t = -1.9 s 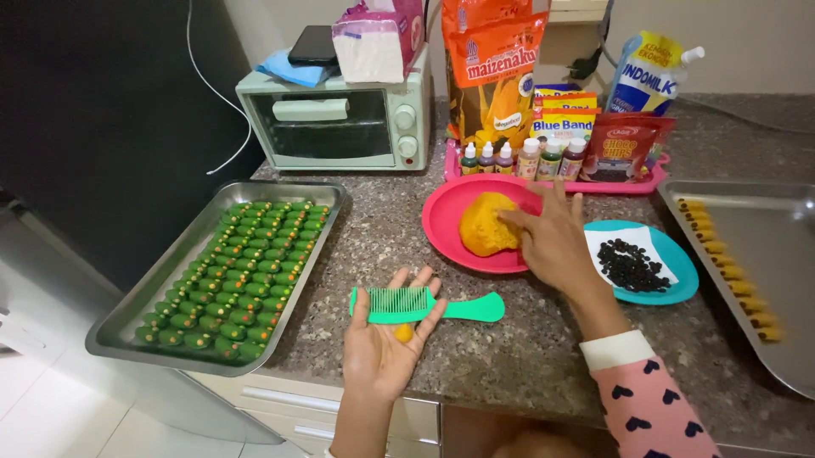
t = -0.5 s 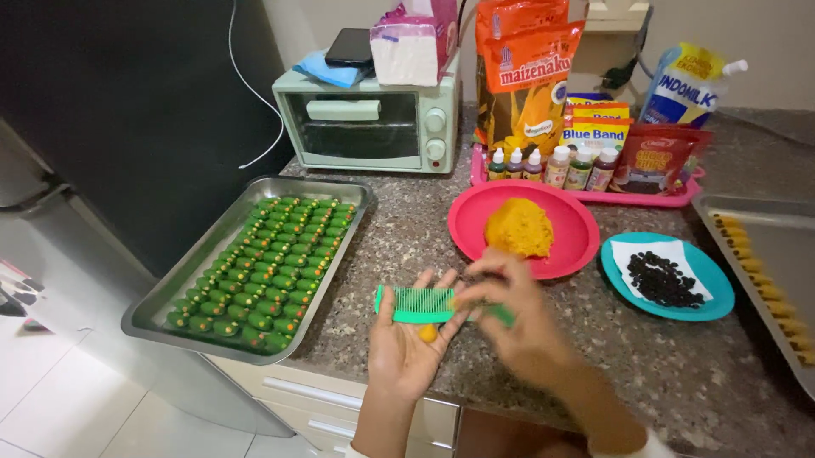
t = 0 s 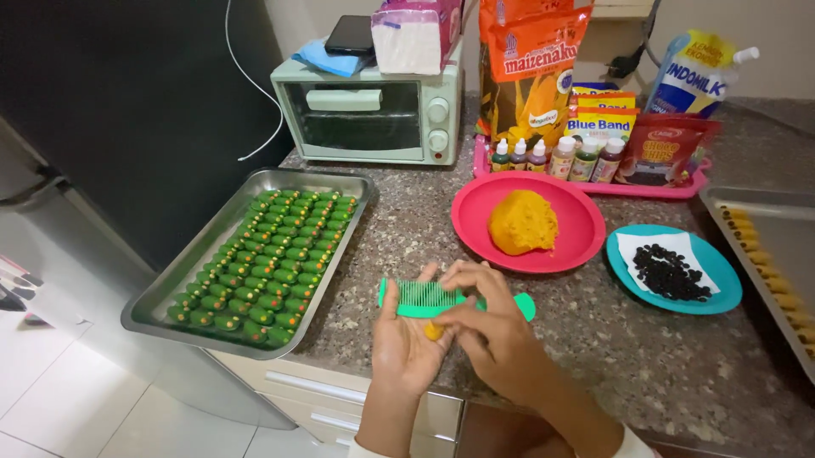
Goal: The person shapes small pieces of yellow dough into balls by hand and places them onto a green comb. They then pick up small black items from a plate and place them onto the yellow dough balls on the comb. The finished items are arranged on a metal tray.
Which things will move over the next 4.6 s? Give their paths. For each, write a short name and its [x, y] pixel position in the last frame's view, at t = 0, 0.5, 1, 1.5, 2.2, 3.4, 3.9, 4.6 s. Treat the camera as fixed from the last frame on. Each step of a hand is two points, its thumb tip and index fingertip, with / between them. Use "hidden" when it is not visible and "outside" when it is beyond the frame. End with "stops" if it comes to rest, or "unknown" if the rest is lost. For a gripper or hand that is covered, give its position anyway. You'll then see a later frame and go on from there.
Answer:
green plastic comb: [451, 302] [464, 306] [483, 317] [476, 305] [476, 307] [472, 302] [474, 302] [484, 304]
small piece of yellow dough: [433, 331] [426, 332] [419, 333] [412, 334] [419, 331] hidden hidden hidden
left hand: [392, 280]/[435, 264] [391, 288]/[432, 257] [392, 275]/[420, 245] [389, 279]/[433, 257] [395, 283]/[432, 260] [379, 285]/[416, 249] [384, 281]/[425, 255] [384, 278]/[422, 254]
right hand: [462, 316]/[437, 324] [376, 313]/[354, 265] [383, 303]/[368, 244] [370, 259]/[356, 216] [371, 244]/[361, 206] [375, 290]/[348, 240] [378, 300]/[366, 257] [379, 254]/[378, 223]

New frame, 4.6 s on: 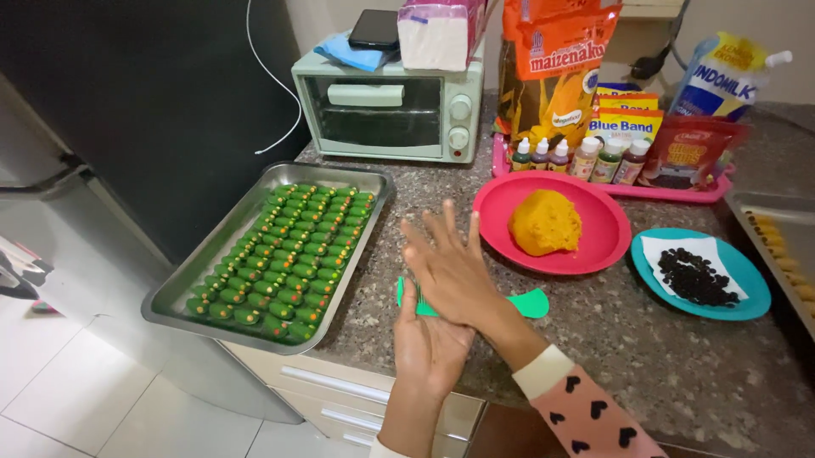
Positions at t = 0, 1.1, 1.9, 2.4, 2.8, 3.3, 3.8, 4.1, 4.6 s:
green plastic comb: [512, 304] [464, 302] [444, 307] [439, 306] [458, 306] [461, 304] [463, 303] [465, 302] [471, 301]
left hand: [409, 275]/[447, 252] [425, 278]/[452, 260] [424, 280]/[450, 262] [427, 277]/[454, 262] [428, 279]/[452, 262] [429, 279]/[458, 260] [430, 280]/[457, 259] [431, 278]/[462, 260] [437, 275]/[467, 263]
right hand: [406, 251]/[402, 220] [448, 220]/[428, 202] [446, 304]/[441, 293] [424, 250]/[423, 246] [462, 290]/[452, 266] [455, 302]/[456, 289] [461, 305]/[465, 288] [461, 303]/[463, 294] [464, 308]/[469, 290]

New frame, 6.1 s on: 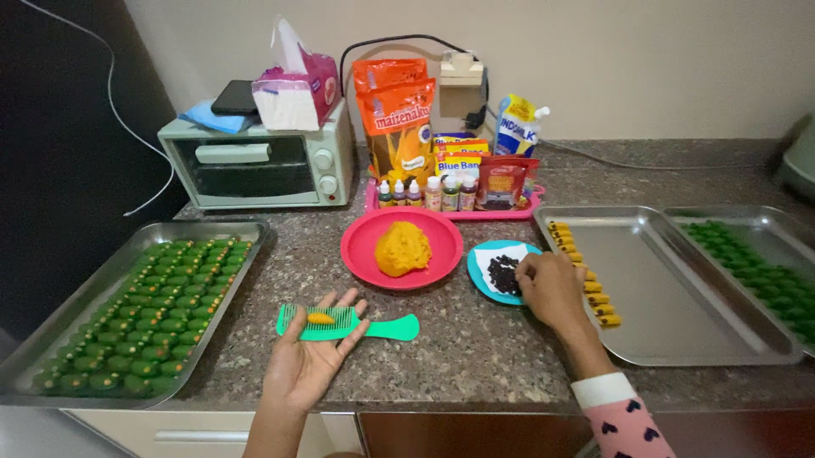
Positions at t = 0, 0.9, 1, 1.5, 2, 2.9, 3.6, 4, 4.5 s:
green plastic comb: [348, 326] [338, 319] [337, 321] [338, 321] [340, 323] [349, 321] [354, 314] stops
small piece of yellow dough: [321, 318] [312, 317] [311, 317] [306, 317] [317, 317] [323, 315] [327, 307] stops
left hand: [304, 304]/[335, 293] [301, 308]/[330, 299] [303, 309]/[335, 300] [301, 310]/[331, 301] [297, 308]/[329, 291] [309, 302]/[338, 290] [312, 296]/[343, 285] stops
right hand: [529, 277]/[517, 281] [298, 316]/[303, 319] [300, 316]/[304, 320] [301, 309]/[303, 302] [456, 249]/[451, 242] [503, 256]/[498, 262] [501, 257]/[492, 262] [494, 246]/[485, 249] [495, 247]/[489, 249]

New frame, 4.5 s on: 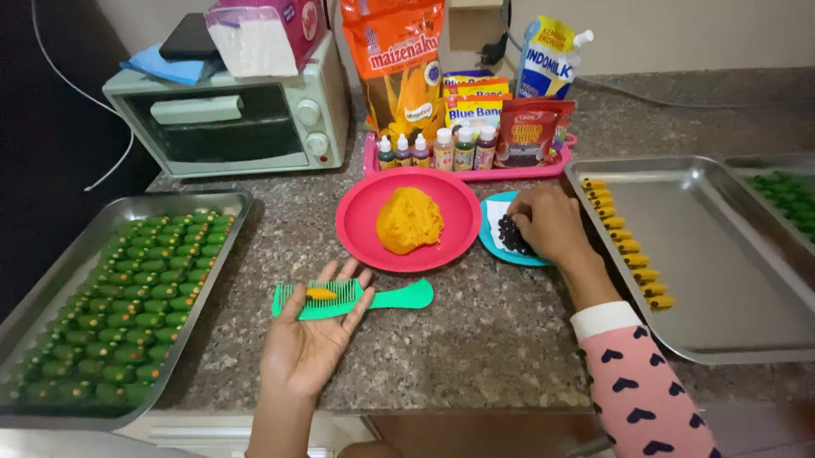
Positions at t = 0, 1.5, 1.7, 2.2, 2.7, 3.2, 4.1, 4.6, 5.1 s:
green plastic comb: [353, 298] [350, 305] [331, 310] [327, 313] [333, 310] [344, 303] [344, 303] [349, 303] [340, 308]
left hand: [304, 281]/[335, 263] [304, 289]/[333, 268] [303, 288]/[326, 274] [306, 288]/[329, 276] [306, 288]/[326, 281] [309, 292]/[333, 284] [300, 288]/[328, 272] [302, 290]/[331, 271] [298, 287]/[320, 283]
right hand: [520, 215]/[513, 217] [337, 255]/[334, 250] [308, 294]/[309, 287] [316, 296]/[315, 295] [315, 301]/[313, 299] [309, 309]/[312, 300] [317, 317]/[313, 298] [318, 315]/[315, 303] [327, 298]/[324, 289]

